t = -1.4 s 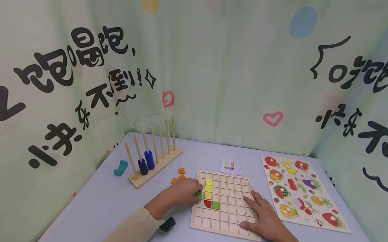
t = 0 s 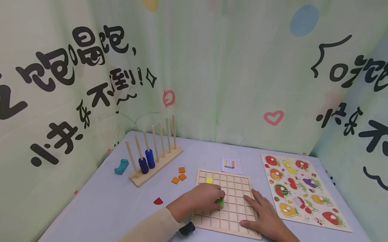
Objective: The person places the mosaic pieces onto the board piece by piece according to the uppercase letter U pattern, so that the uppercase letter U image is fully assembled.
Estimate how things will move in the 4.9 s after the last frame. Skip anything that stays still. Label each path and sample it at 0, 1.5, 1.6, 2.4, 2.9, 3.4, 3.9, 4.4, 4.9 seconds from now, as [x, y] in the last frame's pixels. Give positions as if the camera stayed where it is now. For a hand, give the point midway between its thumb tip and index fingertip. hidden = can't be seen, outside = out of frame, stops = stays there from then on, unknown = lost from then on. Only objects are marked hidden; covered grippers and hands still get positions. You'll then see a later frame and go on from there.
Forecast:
red quarter-circle tile: [158, 201] [158, 201] [158, 201] hidden hidden [158, 201] [161, 199] [165, 196] [165, 196]
left hand: [226, 203] [219, 198] [216, 198] [191, 194] [177, 196] [168, 201] [168, 200] [173, 197] [173, 197]

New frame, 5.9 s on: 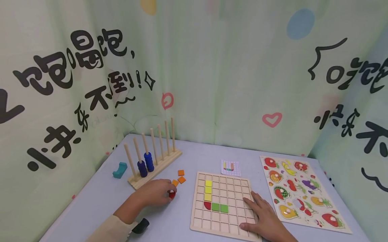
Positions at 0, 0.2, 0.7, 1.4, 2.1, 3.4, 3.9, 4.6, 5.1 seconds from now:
red quarter-circle tile: [172, 195] [176, 195] [185, 194] [198, 197] [214, 202] [232, 208] stops
left hand: [179, 195] [184, 195] [192, 195] [204, 198] [220, 202] [238, 209] [239, 209] [237, 208] [219, 199]

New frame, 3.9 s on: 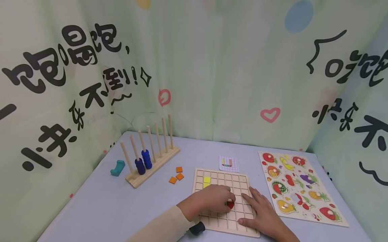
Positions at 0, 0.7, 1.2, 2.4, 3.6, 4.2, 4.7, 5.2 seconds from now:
orange square tile: [173, 180] [173, 180] [173, 180] [173, 180] [173, 182] [173, 183] [178, 183] [187, 183]
left hand: [237, 205] [235, 204] [218, 195] [182, 178] [179, 182] [180, 182] [185, 182] [193, 183]

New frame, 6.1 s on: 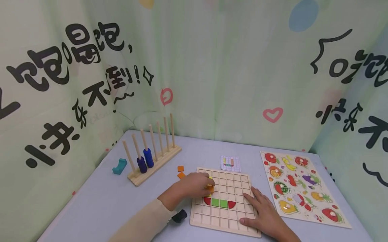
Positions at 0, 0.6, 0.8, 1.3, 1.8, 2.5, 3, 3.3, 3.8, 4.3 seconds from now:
orange square tile: [211, 189] [222, 193] [226, 195] [231, 195] stops
left hand: [217, 188] [230, 193] [233, 195] [237, 195] [238, 195] [237, 195] [223, 184] [212, 182] [201, 178] [192, 176]

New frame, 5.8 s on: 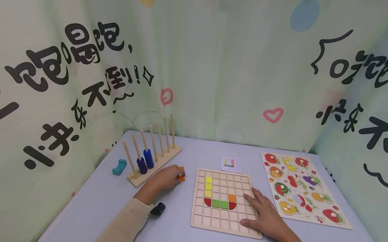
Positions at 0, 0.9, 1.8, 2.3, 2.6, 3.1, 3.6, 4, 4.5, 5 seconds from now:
orange square tile: [182, 178] [194, 179] [214, 185] [225, 187] [229, 189] stops
left hand: [189, 178] [201, 180] [221, 186] [231, 187] [236, 189] [237, 188] [238, 188] [238, 189] [232, 185] [212, 178]

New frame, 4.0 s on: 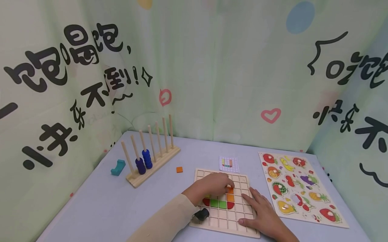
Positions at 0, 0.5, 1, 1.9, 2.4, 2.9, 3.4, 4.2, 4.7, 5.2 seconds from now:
orange square tile: [179, 169] [179, 169] [179, 169] [179, 169] [179, 169] [180, 170] [181, 169] [185, 170] [193, 172] [201, 173]
left hand: [236, 188] [230, 184] [211, 178] [190, 169] [187, 171] [186, 169] [188, 168] [192, 169] [200, 171] [207, 173]

